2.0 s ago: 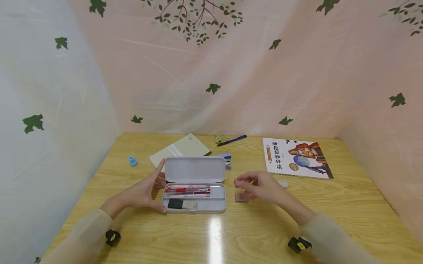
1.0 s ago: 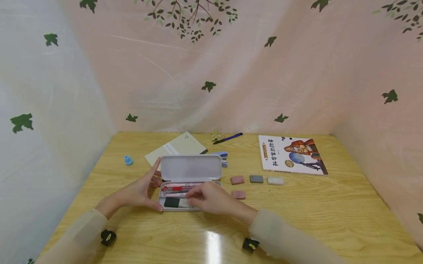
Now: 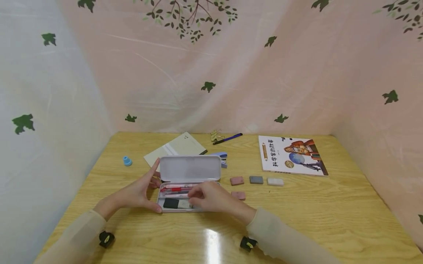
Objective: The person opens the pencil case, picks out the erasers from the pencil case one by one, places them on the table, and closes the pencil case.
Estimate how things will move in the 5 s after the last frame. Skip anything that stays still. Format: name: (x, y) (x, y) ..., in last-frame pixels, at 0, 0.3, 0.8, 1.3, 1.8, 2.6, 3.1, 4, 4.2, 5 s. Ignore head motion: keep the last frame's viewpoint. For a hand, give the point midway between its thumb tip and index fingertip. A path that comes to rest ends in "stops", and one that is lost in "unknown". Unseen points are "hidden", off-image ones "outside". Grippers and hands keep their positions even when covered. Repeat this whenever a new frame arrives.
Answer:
off-white eraser: (184, 204) (184, 204) (183, 204) (183, 205) (182, 205) (182, 205) (188, 199) (256, 187) (258, 194) (258, 196)
right hand: (189, 200) (189, 199) (188, 203) (186, 207) (184, 207) (184, 207) (192, 196) (259, 185) (262, 190) (260, 191)

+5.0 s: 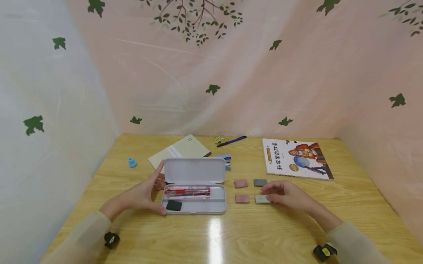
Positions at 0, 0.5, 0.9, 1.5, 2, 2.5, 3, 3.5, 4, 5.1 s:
right hand: (265, 194) (266, 191) (259, 186) (210, 191) (186, 202) (183, 203) (180, 204) (177, 206) (173, 208) (175, 201)

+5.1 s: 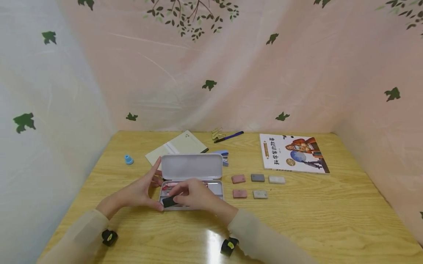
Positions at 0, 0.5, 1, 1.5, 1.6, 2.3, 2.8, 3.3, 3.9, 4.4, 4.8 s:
black eraser: (169, 202) (185, 195) (214, 182) (252, 178) (259, 178) (278, 193) (280, 194) stops
right hand: (173, 199) (187, 190) (220, 176) (256, 175) (263, 175) (282, 188) (283, 190) (283, 189) (282, 188) (268, 177) (240, 171)

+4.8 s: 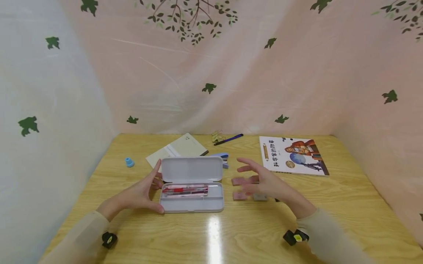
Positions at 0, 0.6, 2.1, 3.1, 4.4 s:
white pencil case: (192, 191) (192, 191) (191, 198) stops
left hand: (163, 183) (163, 182) (162, 187) (161, 198) (164, 196)
right hand: (240, 173) (223, 176) (224, 185) (222, 196) (219, 196)

